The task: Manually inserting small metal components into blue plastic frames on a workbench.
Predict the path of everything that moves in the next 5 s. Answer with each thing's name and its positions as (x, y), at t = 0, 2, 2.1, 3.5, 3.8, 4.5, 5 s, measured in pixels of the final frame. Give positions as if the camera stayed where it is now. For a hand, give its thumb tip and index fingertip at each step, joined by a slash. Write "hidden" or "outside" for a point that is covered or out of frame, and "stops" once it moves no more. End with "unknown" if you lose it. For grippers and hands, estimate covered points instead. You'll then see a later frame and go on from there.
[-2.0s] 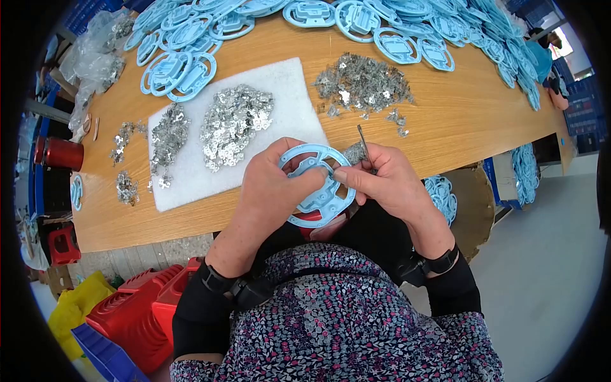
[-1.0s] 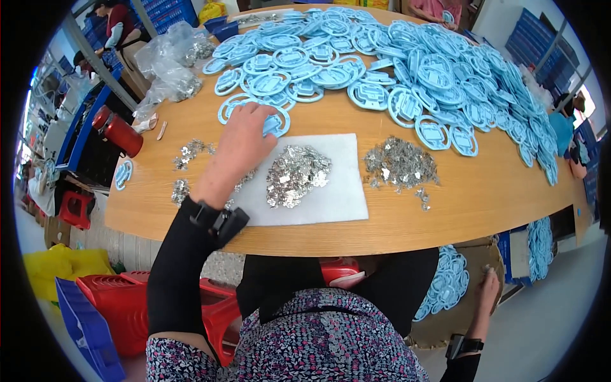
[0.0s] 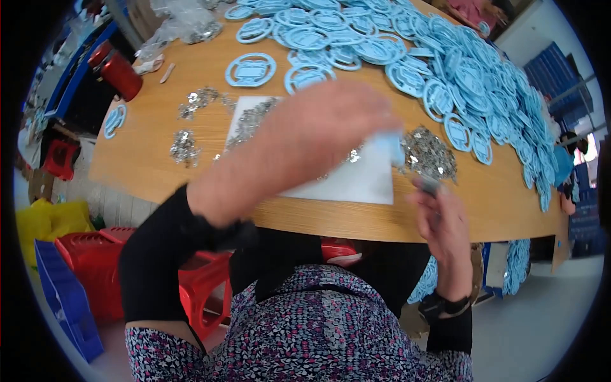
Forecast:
light blue plastic wheel frame: (387, 148) (283, 238) (282, 237) (317, 212) (316, 212) (324, 209) (334, 209)
thin metal hand tool: (430, 191) (238, 154) (237, 154) (362, 157) (360, 158) (368, 163) (374, 165)
small metal contact plate: hidden hidden hidden (330, 178) (333, 181) (346, 188) (348, 177)
left hand: (357, 129)/(392, 122) (301, 219)/(318, 212) (302, 218)/(318, 211) (327, 181)/(326, 185) (325, 185)/(327, 189) (338, 189)/(333, 187) (337, 181)/(338, 182)
right hand: (440, 183)/(416, 183) (247, 164)/(261, 155) (245, 164)/(259, 155) (340, 172)/(334, 176) (343, 177)/(339, 171) (351, 186)/(356, 184) (352, 185)/(361, 188)

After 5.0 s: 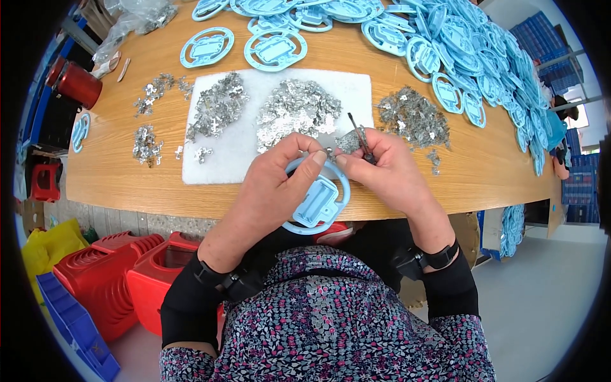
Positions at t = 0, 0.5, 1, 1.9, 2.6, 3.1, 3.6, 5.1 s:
light blue plastic wheel frame: (315, 196) (315, 192) (313, 195) (317, 188) (315, 189) (317, 188) (315, 189) (335, 166)
thin metal hand tool: (360, 137) (353, 166) (339, 167) (336, 172) (339, 174) (341, 174) (338, 174) hidden
left hand: (318, 160)/(319, 160) (314, 153)/(318, 153) (321, 170)/(319, 157) (313, 170)/(316, 146) (314, 175)/(313, 149) (314, 173)/(314, 150) (314, 174)/(314, 149) (348, 155)/(357, 147)
right hand: (336, 162)/(347, 164) (344, 184)/(367, 183) (340, 182)/(357, 178) (357, 190)/(369, 193) (367, 197)/(373, 196) (369, 196)/(371, 194) (365, 204)/(368, 196) (351, 215)/(367, 211)

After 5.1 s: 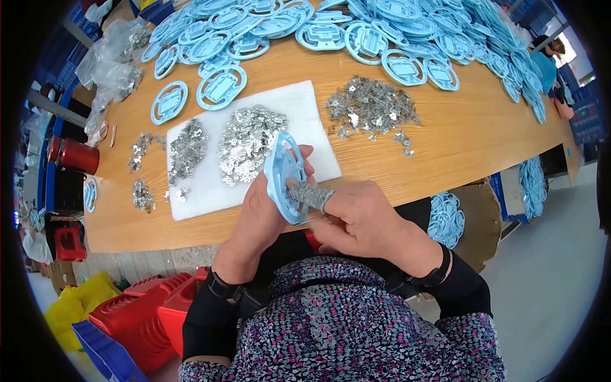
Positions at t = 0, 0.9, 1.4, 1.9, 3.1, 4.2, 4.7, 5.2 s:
light blue plastic wheel frame: (287, 178) (330, 211) (329, 200) (321, 193) (323, 179) (336, 191) (336, 201) (316, 193)
thin metal hand tool: hidden (373, 140) (364, 166) (356, 140) (349, 161) (381, 154) (376, 161) (373, 175)
small metal contact plate: hidden hidden (344, 166) (334, 158) hidden hidden hidden hidden
left hand: (291, 165)/(309, 153) (330, 190)/(337, 177) (338, 171)/(335, 171) (326, 164)/(325, 164) (319, 161)/(317, 148) (331, 182)/(330, 144) (336, 192)/(338, 163) (308, 162)/(332, 159)
right hand: (307, 220)/(326, 212) (379, 145)/(391, 148) (355, 173)/(381, 174) (340, 158)/(339, 157) (349, 168)/(365, 168) (358, 165)/(349, 177) (354, 175)/(351, 188) (335, 175)/(349, 163)

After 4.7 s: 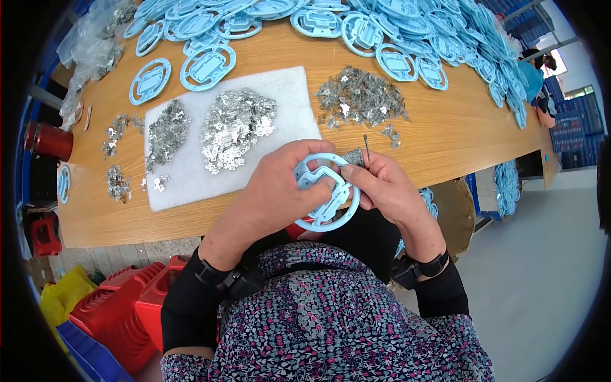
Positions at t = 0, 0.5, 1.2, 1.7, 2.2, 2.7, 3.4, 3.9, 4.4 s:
light blue plastic wheel frame: (326, 192) (304, 183) (285, 179) (246, 164) (250, 168) (286, 161) (322, 196) (312, 227) (283, 215)
thin metal hand tool: (368, 154) (366, 168) (350, 144) (294, 118) (296, 125) (362, 130) (397, 178) (374, 193) (304, 125)
left hand: (326, 183)/(328, 154) (298, 151)/(321, 149) (270, 151)/(317, 162) (212, 141)/(264, 146) (212, 139)/(265, 140) (237, 130)/(304, 139) (272, 155)/(340, 171) (312, 186)/(332, 196) (288, 194)/(298, 180)
right hand: (345, 166)/(340, 180) (328, 166)/(342, 155) (311, 164)/(316, 168) (267, 145)/(276, 153) (269, 150)/(279, 156) (332, 148)/(330, 153) (370, 191)/(361, 197) (354, 198)/(341, 184) (301, 128)/(322, 131)

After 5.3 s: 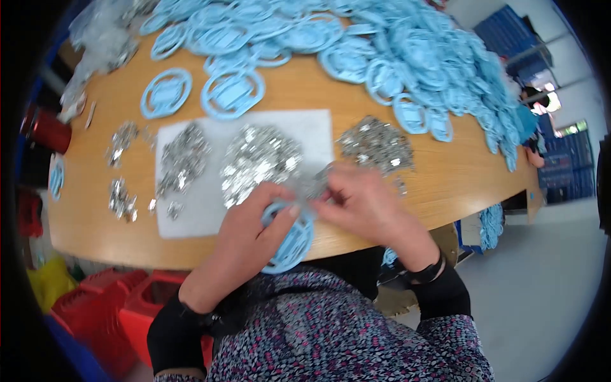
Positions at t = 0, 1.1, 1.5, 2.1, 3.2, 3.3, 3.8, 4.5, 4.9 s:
light blue plastic wheel frame: (284, 238) (300, 224) (301, 224) (305, 222) (306, 224) (307, 223) (308, 222) (325, 232) (307, 222)
thin metal hand tool: hidden (337, 193) (318, 208) (326, 209) (320, 210) (319, 210) (335, 205) (361, 197) (358, 207)
left hand: (293, 210)/(290, 199) (284, 196)/(298, 186) (283, 195)/(297, 185) (285, 195)/(298, 185) (286, 196)/(299, 186) (287, 196)/(299, 186) (286, 193)/(297, 182) (316, 215)/(327, 194) (324, 214)/(343, 213)
right hand: (315, 205)/(334, 200) (321, 209)/(344, 209) (311, 213)/(334, 213) (323, 221)/(339, 217) (346, 225)/(348, 225) (347, 225)/(348, 225) (350, 223)/(341, 217) (362, 209)/(350, 225) (343, 219)/(344, 208)

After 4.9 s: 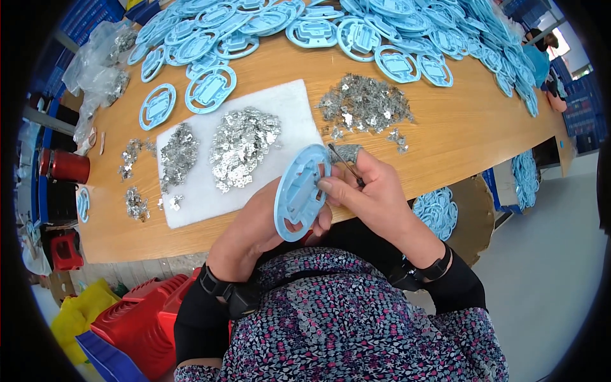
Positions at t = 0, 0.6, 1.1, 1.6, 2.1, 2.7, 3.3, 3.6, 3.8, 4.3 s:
light blue plastic wheel frame: (303, 192) (328, 200) (460, 218) hidden hidden hidden hidden hidden hidden hidden
light blue plastic wheel frame: (211, 89) (211, 89) (211, 89) (198, 74) (218, 214) (237, 258) (231, 242) (241, 241) (241, 237) (253, 223)
thin metal hand tool: (347, 166) (384, 159) (491, 221) (460, 177) (307, 155) (183, 186) (221, 177) (242, 168) (254, 163) (289, 150)
small metal contact plate: hidden hidden hidden hidden hidden hidden (216, 189) (234, 186) (245, 189) (278, 184)
left hand: (306, 178)/(334, 176) (339, 195)/(364, 188) (253, 104)/(254, 102) (206, 66)/(204, 58) (199, 187)/(215, 186) (229, 238)/(244, 240) (200, 193)/(223, 199) (225, 191)/(241, 196) (240, 200)/(249, 203) (257, 195)/(260, 196)
right hand: (330, 181)/(332, 170) (370, 179)/(362, 183) (482, 220)/(476, 223) (454, 184)/(445, 182) (305, 166)/(323, 158) (193, 190)/(198, 178) (221, 186)/(233, 170) (241, 180)/(253, 168) (246, 180)/(266, 171) (281, 182)/(296, 176)

